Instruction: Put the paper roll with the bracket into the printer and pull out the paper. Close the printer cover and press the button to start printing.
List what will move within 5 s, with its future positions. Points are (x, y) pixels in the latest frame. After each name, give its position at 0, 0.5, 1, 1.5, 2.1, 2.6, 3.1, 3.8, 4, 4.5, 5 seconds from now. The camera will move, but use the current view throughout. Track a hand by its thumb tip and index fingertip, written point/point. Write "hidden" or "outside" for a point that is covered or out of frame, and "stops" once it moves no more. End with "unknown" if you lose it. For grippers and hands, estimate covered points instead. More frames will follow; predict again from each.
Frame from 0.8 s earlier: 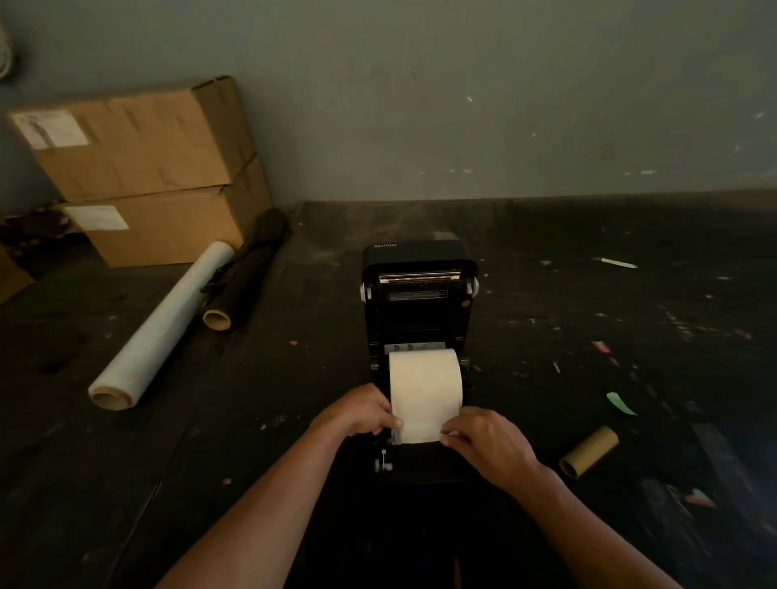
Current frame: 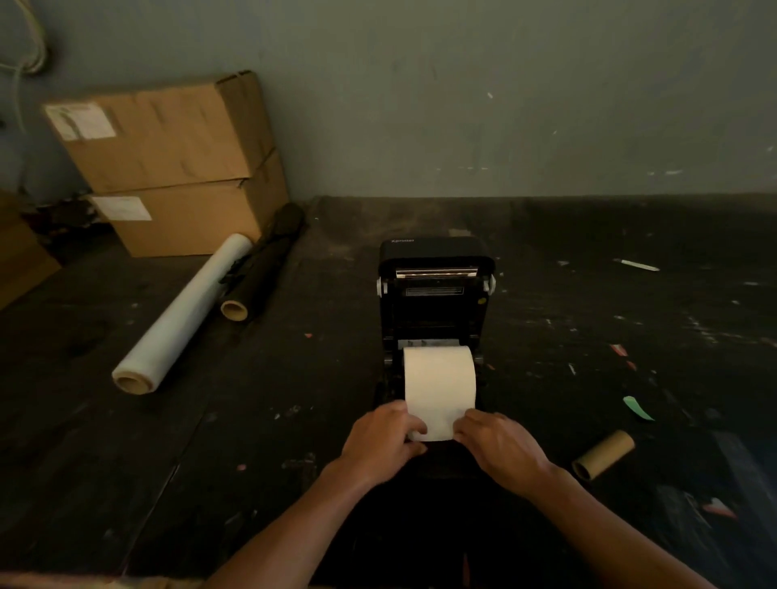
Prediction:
white label paper roll: (439, 389) (439, 391) (435, 392) (430, 395) (459, 443) (486, 534) outside outside (517, 550) outside outside
left hand: (426, 443)/(428, 424) (419, 439)/(412, 442) (418, 436)/(414, 441) (412, 437)/(409, 442) (409, 468)/(404, 477) (411, 511)/(409, 518) (415, 538)/(415, 543) (431, 552)/(427, 542) (415, 444)/(413, 433) (407, 253)/(386, 238) (392, 252)/(381, 242)
right hand: (455, 434)/(449, 433) (455, 435)/(450, 433) (457, 436)/(453, 431) (476, 447)/(465, 432) (485, 477)/(471, 462) (497, 518)/(482, 497) (506, 540)/(491, 520) (499, 540)/(494, 538) (504, 465)/(500, 456) (472, 271)/(491, 237) (473, 253)/(480, 246)

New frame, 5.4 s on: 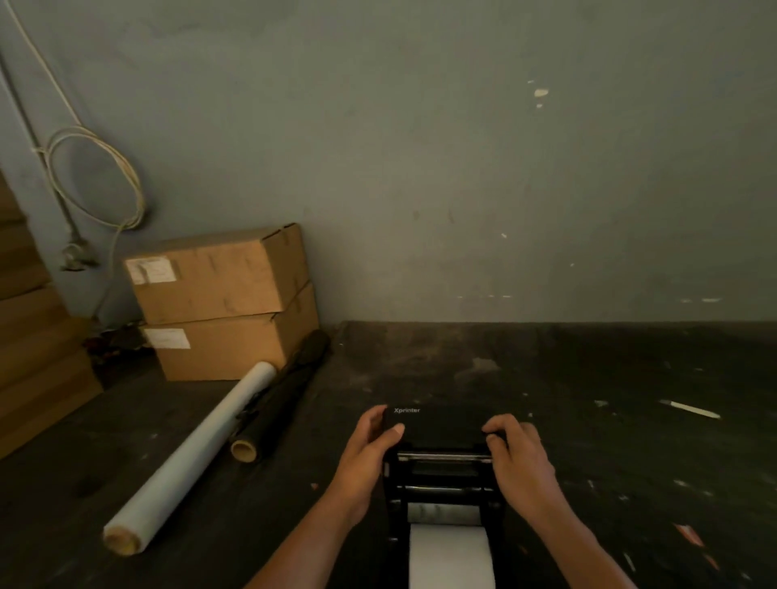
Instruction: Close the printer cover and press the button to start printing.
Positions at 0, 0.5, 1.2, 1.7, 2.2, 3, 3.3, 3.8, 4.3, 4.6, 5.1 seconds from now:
black label printer with hinged cover: (442, 459) (449, 554) outside outside stops
left hand: (402, 429)/(394, 405) (402, 572)/(388, 504) outside outside stops
right hand: (487, 433)/(477, 427) (514, 566)/(504, 566) outside outside outside outside stops

